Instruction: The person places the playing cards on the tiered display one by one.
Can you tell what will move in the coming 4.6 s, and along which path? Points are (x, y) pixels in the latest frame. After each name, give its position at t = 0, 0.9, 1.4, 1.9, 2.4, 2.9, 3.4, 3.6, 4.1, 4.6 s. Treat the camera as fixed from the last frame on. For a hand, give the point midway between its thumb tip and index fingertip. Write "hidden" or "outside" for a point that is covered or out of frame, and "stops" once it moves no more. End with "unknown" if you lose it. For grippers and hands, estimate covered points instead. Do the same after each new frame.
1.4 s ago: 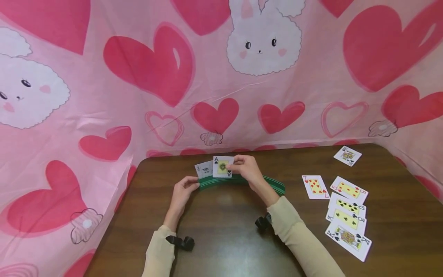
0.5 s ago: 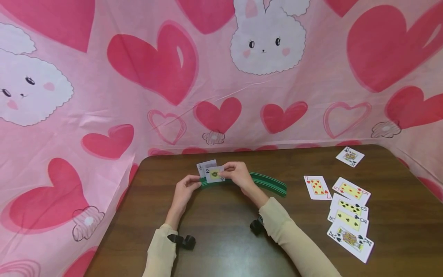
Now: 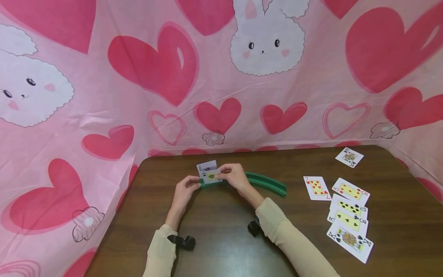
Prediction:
right hand: (215, 175) (215, 176) (227, 173) (257, 168) (289, 163) (324, 163) (342, 168) (346, 169) (348, 170) (351, 172)

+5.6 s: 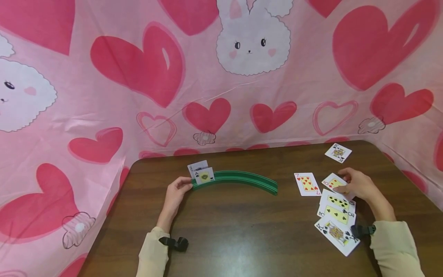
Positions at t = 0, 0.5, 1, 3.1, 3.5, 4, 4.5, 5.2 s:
five of diamonds card: (338, 185) (340, 186) (344, 178) (343, 163) (336, 155) (326, 154) (313, 153) (295, 153)
right hand: (342, 182) (346, 181) (351, 172) (352, 158) (347, 149) (337, 148) (322, 147) (304, 148)

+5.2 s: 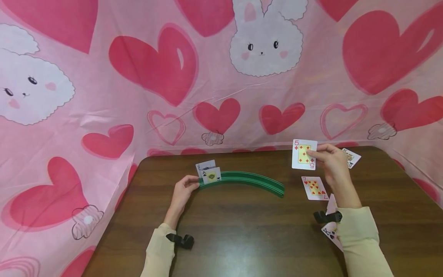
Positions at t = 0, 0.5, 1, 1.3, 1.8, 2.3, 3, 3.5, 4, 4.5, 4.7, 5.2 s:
five of diamonds card: (305, 155) (293, 154) (287, 155) (281, 156) (274, 156) (265, 157) (245, 160) (236, 163) (230, 164) stops
right hand: (313, 150) (302, 149) (295, 150) (290, 152) (283, 151) (270, 150) (251, 157) (242, 161) (236, 162) stops

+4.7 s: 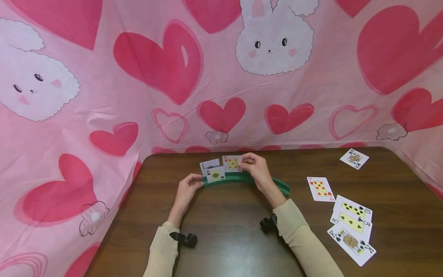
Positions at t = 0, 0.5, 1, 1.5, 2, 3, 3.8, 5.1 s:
seven of hearts card: (320, 189) (320, 189) (320, 189) (320, 189) (320, 189) (320, 190) (316, 191) (323, 175)
right hand: (239, 162) (239, 162) (238, 164) (255, 162) (300, 165) (325, 187) (319, 192) (321, 173)

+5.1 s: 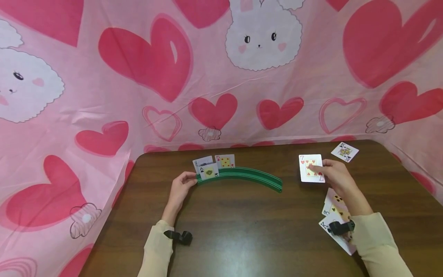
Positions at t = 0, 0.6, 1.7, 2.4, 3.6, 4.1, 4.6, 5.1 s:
seven of hearts card: (311, 168) (307, 158) (288, 148) (269, 148) (239, 162) (235, 165) stops
right hand: (312, 167) (310, 155) (293, 143) (272, 143) (244, 159) (240, 163) stops

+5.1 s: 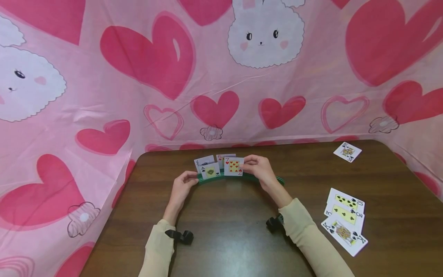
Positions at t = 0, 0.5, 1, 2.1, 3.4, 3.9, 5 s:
king of clubs card: (347, 152) (347, 152) (347, 152) (347, 152) hidden (330, 160) hidden

